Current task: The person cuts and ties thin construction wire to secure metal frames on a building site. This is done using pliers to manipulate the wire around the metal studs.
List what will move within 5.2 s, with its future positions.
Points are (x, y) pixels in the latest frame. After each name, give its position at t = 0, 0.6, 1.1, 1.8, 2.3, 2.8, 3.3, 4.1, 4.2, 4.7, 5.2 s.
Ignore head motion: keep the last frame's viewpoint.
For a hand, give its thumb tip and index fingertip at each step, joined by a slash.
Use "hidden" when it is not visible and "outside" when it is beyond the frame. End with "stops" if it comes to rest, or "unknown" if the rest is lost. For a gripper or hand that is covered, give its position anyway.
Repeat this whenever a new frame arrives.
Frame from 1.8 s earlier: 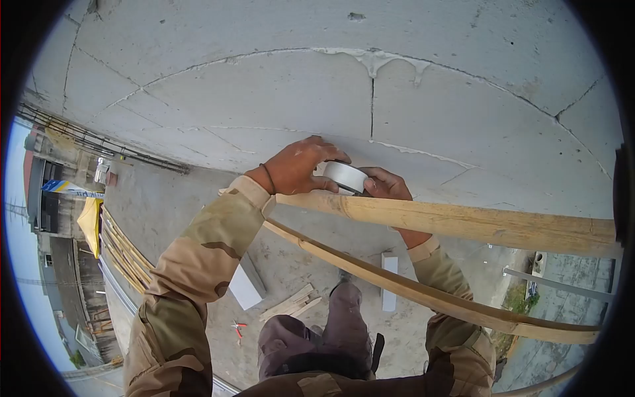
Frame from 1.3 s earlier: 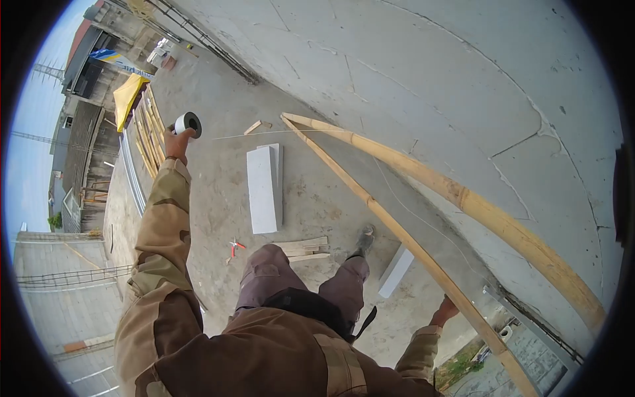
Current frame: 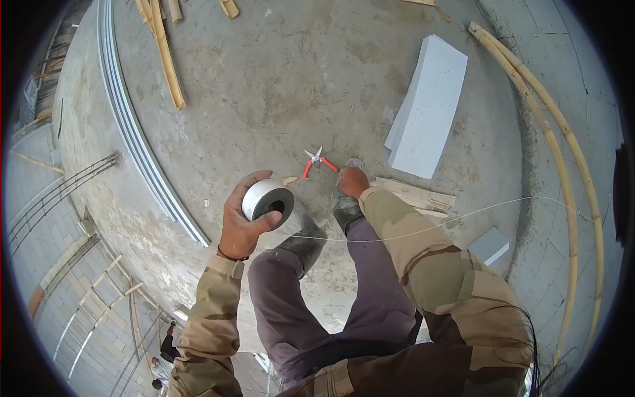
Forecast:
spool of white string: (268, 201) (255, 155) (215, 144) hidden hidden hidden hidden hidden hidden hidden hidden
red-handled snips: (316, 161) (310, 166) (290, 147) (368, 220) outside hidden hidden hidden hidden hidden hidden
white string line: (417, 232) (439, 154) (418, 137) hidden hidden hidden hidden hidden hidden hidden hidden
left hand: (280, 218)/(266, 173) (250, 161)/(255, 146) (211, 145)/(215, 137) unknown
right hand: (341, 178)/(343, 177) (319, 158)/(322, 155) (299, 143)/(299, 141) (367, 247)/(368, 249) outside unknown

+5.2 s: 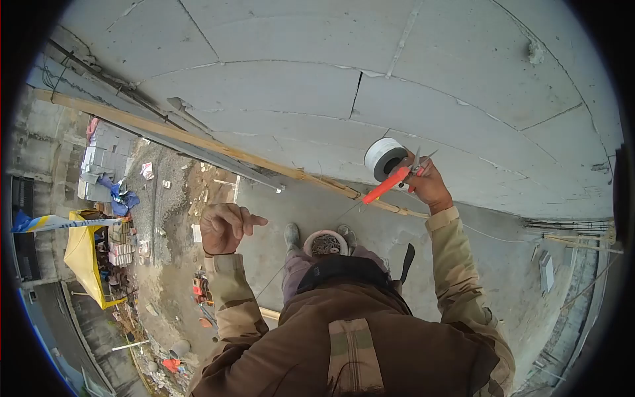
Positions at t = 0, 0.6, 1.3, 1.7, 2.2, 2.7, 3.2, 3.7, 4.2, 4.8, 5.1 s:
spool of white string: (386, 159) (336, 147) (230, 202) (202, 191) (208, 213) (263, 214) (279, 208) stops
red-handled snips: (405, 174) (353, 160) (443, 238) (392, 312) (355, 328) (335, 283) (354, 256) (344, 250) (342, 306) (334, 262) (334, 250)
pink bucket of nails: (325, 247) (325, 247) (325, 247) (325, 247) (325, 247) (325, 247) (325, 247) (326, 252) (345, 288) stops
white string line: hidden hidden (293, 199) (313, 197) (323, 205) (321, 209) (329, 199) (330, 200) (329, 199) (327, 204) (330, 205)
thin dark tie wire: (337, 220) hidden hidden (373, 245) hidden hidden hidden hidden hidden hidden hidden
left hand: (225, 212)/(251, 206) (326, 155)/(332, 139) (219, 192)/(221, 191) (192, 181)/(192, 186) (254, 189)/(258, 191) (264, 212)/(265, 212) (279, 209)/(279, 200) (282, 212)/(283, 203) (297, 212)/(296, 206) (286, 206)/(286, 205) (283, 214)/(283, 213)
right hand: (400, 176)/(396, 167) (353, 165)/(350, 161) (431, 246)/(433, 235) (383, 315)/(386, 310) (348, 326)/(348, 321) (329, 283)/(328, 280) (347, 257)/(348, 255) (343, 255)/(344, 254) (338, 306)/(339, 306) (329, 261)/(329, 259) (328, 251)/(329, 248)

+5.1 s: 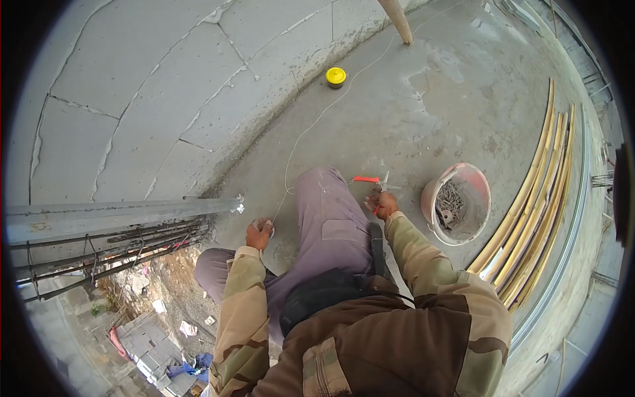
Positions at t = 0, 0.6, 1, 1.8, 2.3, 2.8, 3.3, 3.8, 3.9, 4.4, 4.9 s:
red-handled snips: (380, 183) (391, 200) stops
white string line: (303, 136) (312, 124) (316, 123) (290, 119) (282, 128) (275, 120) (265, 138) (262, 144) (262, 148) (252, 156) (250, 149)
left hand: (269, 222)/(268, 221) (285, 185)/(277, 187) (287, 187)/(283, 189) (229, 195)/(227, 197) (235, 186)/(232, 182) (231, 177)/(227, 173) (219, 200)/(214, 196) (215, 204)/(215, 201) (215, 205)/(216, 203) (213, 207)/(214, 206) (213, 200)/(212, 196)
right hand: (376, 194)/(372, 190) (390, 224)/(402, 225) (393, 241)/(406, 237) (329, 187)/(336, 178) (328, 187)/(332, 182) (328, 185)/(330, 181) (324, 186)/(328, 181) stops

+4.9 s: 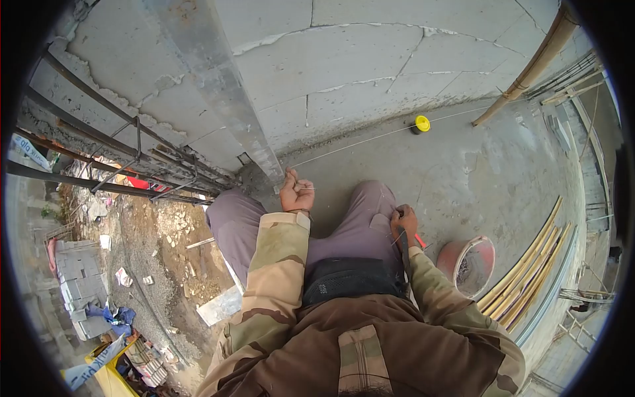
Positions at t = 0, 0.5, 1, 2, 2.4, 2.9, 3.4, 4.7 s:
red-handled snips: (420, 241) (420, 241) (420, 241) (420, 241) (420, 241) (420, 241) (420, 241) (391, 212)
white string line: (347, 146) (347, 142) (347, 152) (372, 148) (370, 155) (407, 157) (435, 168) (435, 159)
left hand: (288, 173)/(288, 169) (286, 170)/(280, 161) (283, 186)/(283, 179) (274, 187)/(275, 188) (287, 195)/(292, 191) (313, 184)/(316, 181) (361, 198)/(359, 194) (390, 198)/(398, 175)
right hand: (397, 213)/(399, 210) (400, 212)/(401, 209) (364, 177)/(364, 170) (291, 187)/(290, 181) (302, 188)/(302, 184) (341, 185)/(342, 181) (391, 195)/(394, 187) (395, 222)/(395, 217)

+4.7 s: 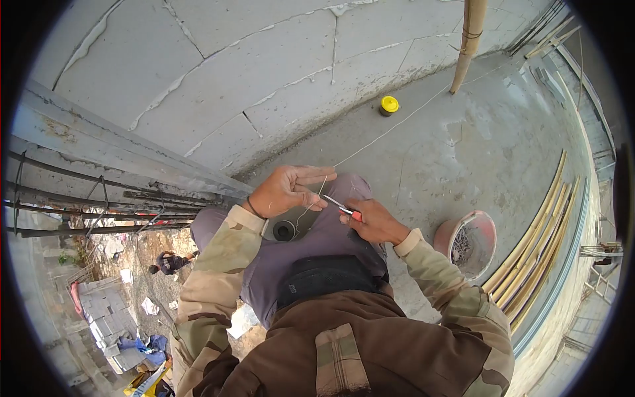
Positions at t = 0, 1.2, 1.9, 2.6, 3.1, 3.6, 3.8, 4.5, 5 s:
red-handled snips: (344, 208) (331, 214) (330, 208) (337, 208) (354, 218) (346, 217) (345, 214) (347, 213) (342, 211)
white string line: (367, 145) (364, 155) (387, 150) (371, 158) (381, 153) (386, 153) (387, 149) (377, 146) (376, 145)
left hand: (319, 198)/(330, 171) (304, 194)/(310, 198) (315, 199)/(320, 205) (311, 191)/(317, 191) (325, 204)/(324, 204) (329, 199)/(328, 206) (327, 195)/(328, 202) (322, 194)/(322, 193) (325, 200)/(326, 198)
right hand: (344, 219)/(347, 213) (330, 223)/(336, 217) (333, 219)/(343, 222) (336, 222)/(346, 225) (350, 229)/(357, 236) (341, 228)/(343, 232) (339, 230)/(340, 232) (344, 227)/(353, 228) (338, 225)/(340, 224)

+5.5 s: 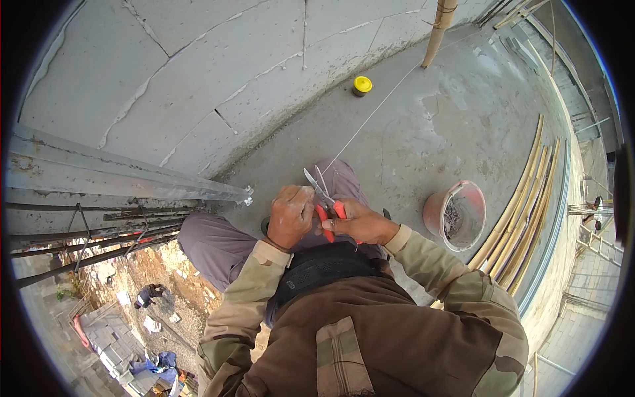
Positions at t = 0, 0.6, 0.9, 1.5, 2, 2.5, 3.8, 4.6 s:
red-handled snips: (326, 201) (318, 200) (368, 149) (379, 232) (379, 232) (379, 232) hidden hidden
white string line: (359, 129) (347, 132) (337, 156) (336, 133) (332, 128) (367, 123) (358, 118) (363, 119)
thin dark tie wire: (383, 152) (383, 152) (383, 152) (383, 152) (392, 179) (376, 192) (293, 151) (296, 150)
left hand: (310, 199)/(312, 193) (296, 180)/(297, 180) (295, 193)/(300, 196) (272, 189)/(279, 191) (280, 169)/(282, 163) (324, 160)/(328, 147) (285, 177)/(297, 193) (296, 180)/(303, 195)
right hand: (322, 220)/(325, 225) (314, 210)/(322, 225) (359, 161)/(363, 178) (379, 204)/(392, 202) (386, 188)/(389, 182) (376, 197)/(373, 192) (297, 149)/(293, 154) (307, 136)/(302, 137)

